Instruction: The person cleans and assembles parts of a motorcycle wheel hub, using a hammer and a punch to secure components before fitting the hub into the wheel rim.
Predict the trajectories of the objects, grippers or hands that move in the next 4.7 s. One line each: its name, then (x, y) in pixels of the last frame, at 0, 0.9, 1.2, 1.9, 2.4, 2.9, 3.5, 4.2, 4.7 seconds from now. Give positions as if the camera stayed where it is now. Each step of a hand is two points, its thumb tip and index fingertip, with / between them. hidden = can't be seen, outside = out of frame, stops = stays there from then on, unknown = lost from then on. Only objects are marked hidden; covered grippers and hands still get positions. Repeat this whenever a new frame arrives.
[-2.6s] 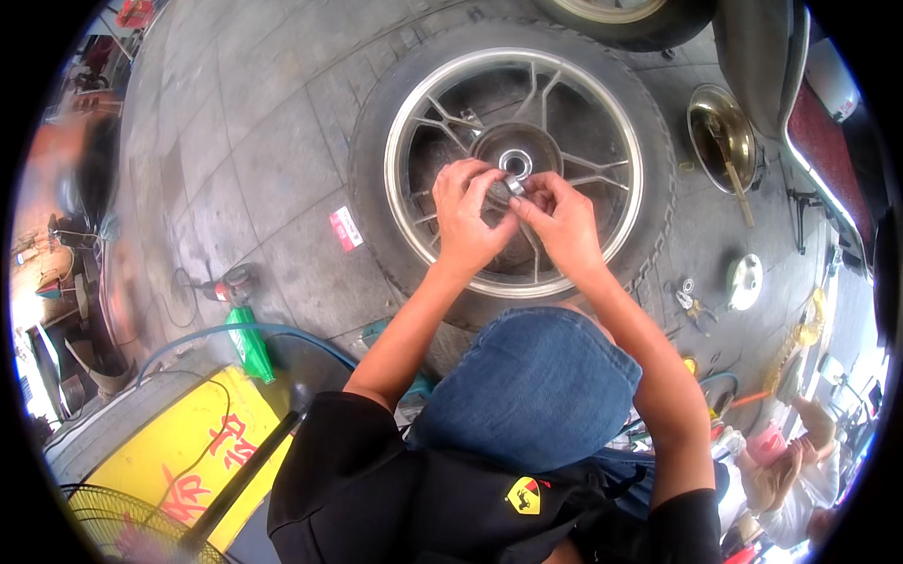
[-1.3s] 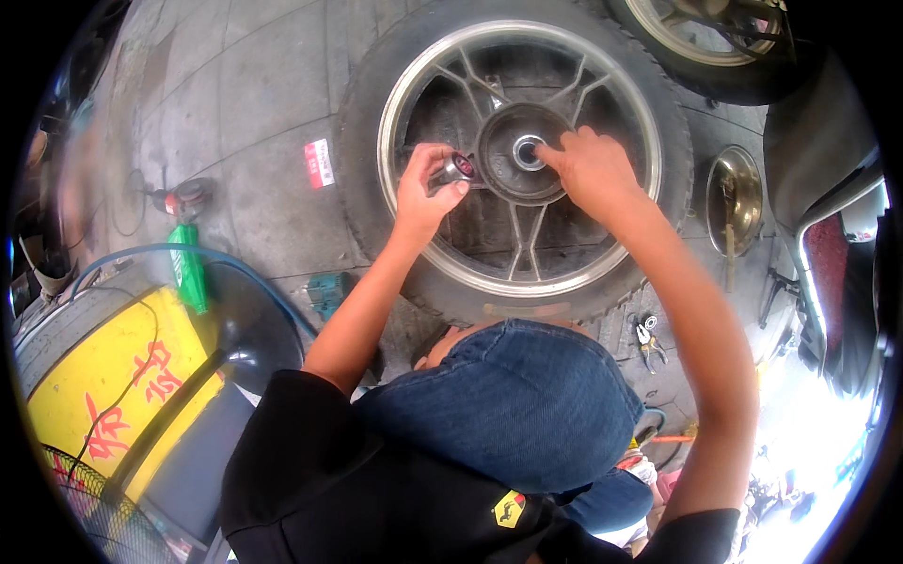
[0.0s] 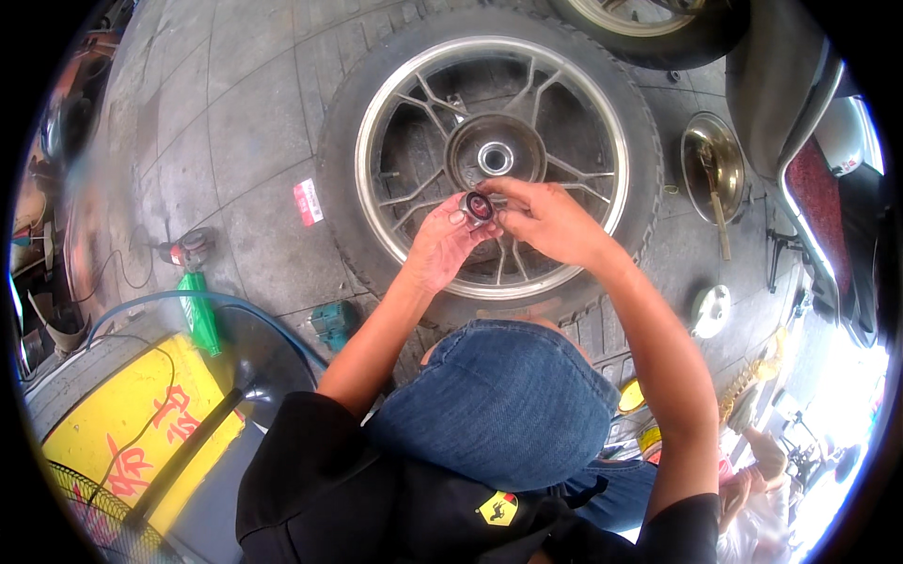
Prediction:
small steel bearing with red seal: (478, 207) (420, 196) (419, 197) (422, 195) (428, 191) (455, 170) (503, 157) (500, 150) (480, 156)
left hand: (463, 214)/(483, 195) (416, 206)/(412, 181) (415, 206)/(410, 180) (418, 198)/(416, 178) (420, 198)/(421, 173) (462, 184)/(453, 160) (493, 166)/(498, 142) (476, 158)/(484, 127) (621, 233)/(644, 206)
right hand: (508, 215)/(486, 190) (469, 186)/(482, 180) (524, 127)/(504, 135) (531, 163)/(515, 153) (485, 208)/(487, 167) (512, 254)/(508, 212) (521, 286)/(526, 249) (543, 293)/(561, 248) (660, 381)/(682, 350)

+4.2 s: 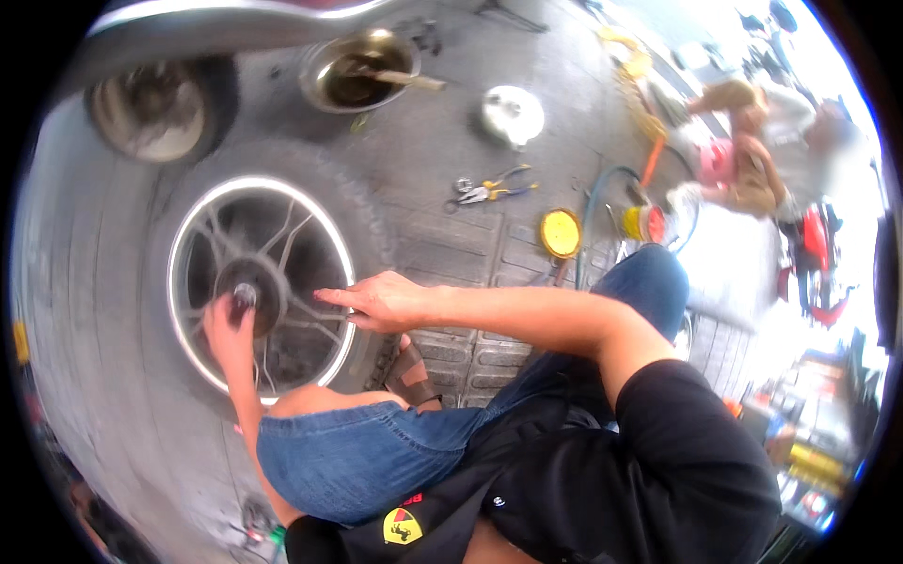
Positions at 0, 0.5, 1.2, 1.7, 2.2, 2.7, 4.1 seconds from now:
small steel bearing with red seal: (246, 295) (247, 321) stops
hammer with orange handle: (649, 169) (649, 169) (649, 169) (649, 169) (636, 155) (624, 151) (480, 206)
left hand: (246, 315)/(227, 299) (312, 239)/(296, 206) (421, 198)/(405, 179) (363, 208)/(343, 195) (296, 379)/(272, 376) (375, 495)/(369, 498) (341, 439)/(322, 437)
right hand: (355, 320)/(317, 293) (522, 219)/(498, 182) (617, 273)/(630, 254) (648, 177)/(653, 171) (612, 166)/(617, 175) (602, 161)/(603, 164) (456, 202)/(437, 194)

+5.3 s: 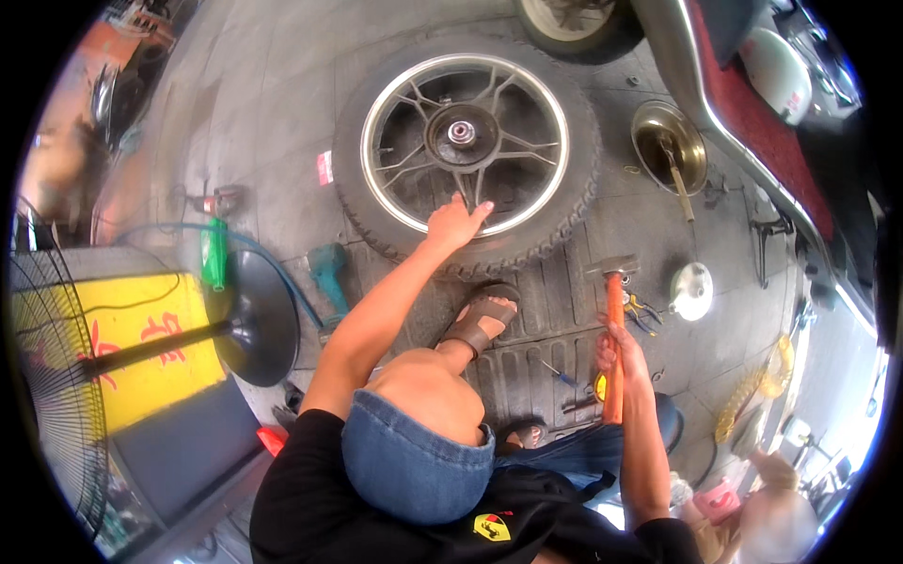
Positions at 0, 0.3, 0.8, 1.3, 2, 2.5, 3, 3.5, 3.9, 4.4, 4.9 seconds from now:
hammer with orange handle: (614, 324) (614, 263) (534, 192) (508, 173) (505, 179) (496, 178) (498, 176) (508, 181) (503, 169) (511, 173) (500, 170)
left hand: (494, 206)/(456, 196) (487, 213)/(461, 207) (471, 154)/(460, 132) (470, 155)/(458, 135) (470, 157)/(458, 134) (472, 154)/(432, 121) (474, 155)/(429, 120) (460, 146)/(430, 120) (462, 149)/(431, 121) (461, 147)/(434, 121) (447, 154)/(430, 123)
right hand: (613, 321)/(603, 316) (601, 285)/(603, 271) (525, 216)/(535, 196) (502, 190)/(512, 169) (503, 197)/(512, 176) (495, 193)/(504, 173) (496, 192)/(505, 173) (504, 202)/(513, 184) (497, 185)/(505, 170) (502, 191)/(512, 177) (494, 186)/(504, 171)

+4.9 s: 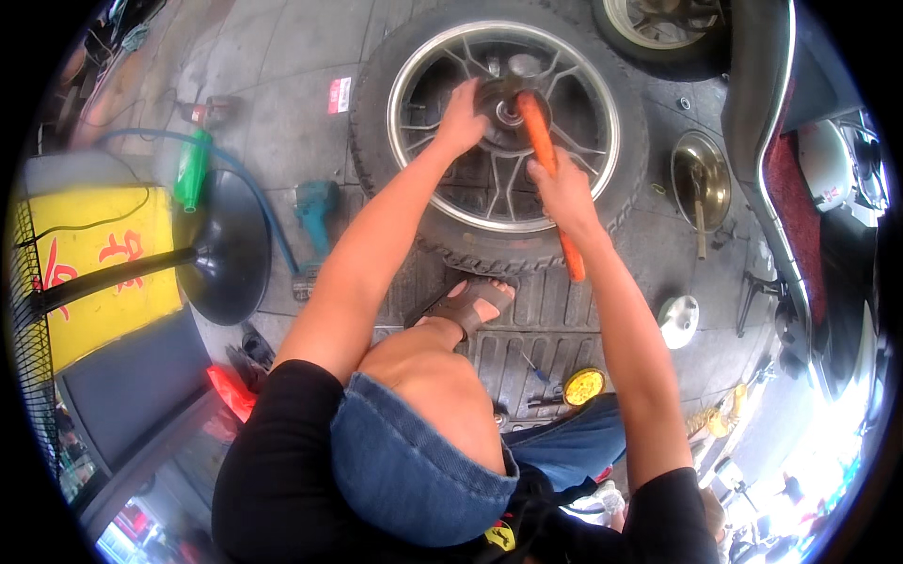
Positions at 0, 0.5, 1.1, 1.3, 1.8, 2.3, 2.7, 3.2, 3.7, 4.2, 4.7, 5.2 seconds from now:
hammer with orange handle: (543, 152) (557, 153) (546, 151) (563, 153) (556, 149) (548, 145) (550, 154) (556, 139) (552, 149) (566, 156) (578, 143) (562, 149)
left hand: (482, 115)/(473, 77) (498, 127)/(483, 79) (499, 138)/(479, 84) (501, 137)/(478, 83) (497, 187)/(474, 160) (499, 196)/(472, 187) stops
right hand: (533, 167)/(544, 154) (544, 171)/(556, 163) (538, 165)/(548, 158) (552, 158)/(557, 160) (548, 153)/(553, 163) (545, 154)/(548, 156) (549, 160)/(552, 170) (555, 149)/(559, 159) (549, 154)/(557, 164) (557, 157)/(567, 157) (572, 153)/(572, 162) (561, 164)/(566, 171)

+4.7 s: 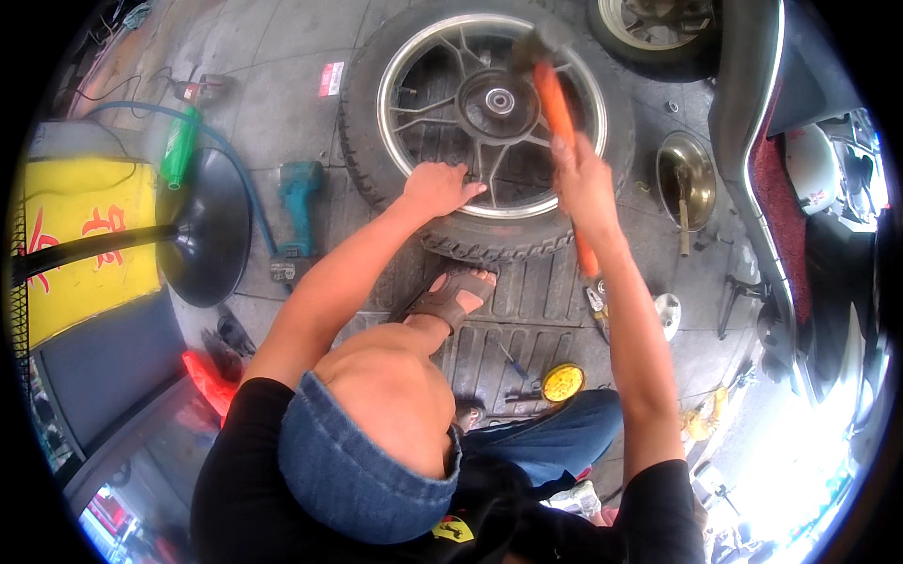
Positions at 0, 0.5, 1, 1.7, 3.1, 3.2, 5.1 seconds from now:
small steel bearing with red seal: (499, 100) (499, 100) (499, 100) (514, 80) hidden hidden hidden
motorcycle wheel with tire: (491, 120) (491, 120) (492, 117) (535, 126) outside outside outside
hammer with orange handle: (562, 130) (544, 138) (600, 308) (581, 346) (561, 349) (549, 344) hidden
dark metal rod: hidden hidden hidden hidden (601, 90) (601, 90) (551, 58)
left hand: (483, 188)/(459, 176) (481, 190)/(459, 178) (475, 195)/(450, 190) (536, 174)/(495, 181) unknown
right hand: (555, 138)/(555, 149) (544, 151)/(549, 160) (602, 289)/(583, 291) (575, 338)/(578, 341) (558, 312)/(591, 298) (561, 322)/(591, 308) (539, 111)/(539, 93)

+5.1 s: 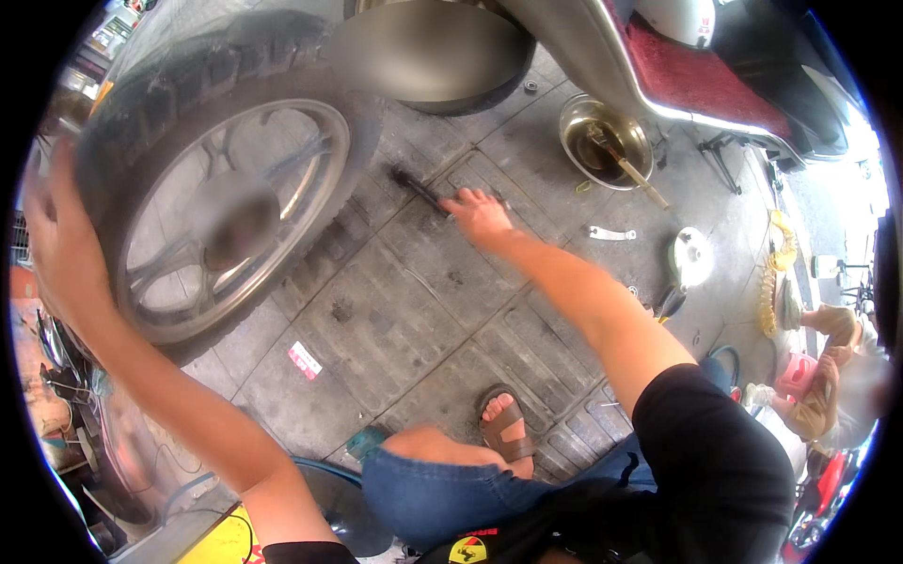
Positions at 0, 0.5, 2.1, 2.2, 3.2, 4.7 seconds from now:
motorcycle wheel with tire: (229, 204) (264, 231) (430, 313) (430, 311) (388, 312) (388, 312)
dark metal rod: (423, 193) (494, 202) hidden hidden (559, 213) (559, 213)
right hand: (459, 223)/(443, 208) (512, 230)/(508, 223) (587, 302)/(550, 304) (591, 303)/(554, 304) (586, 328)/(593, 309) (674, 283)/(667, 290)

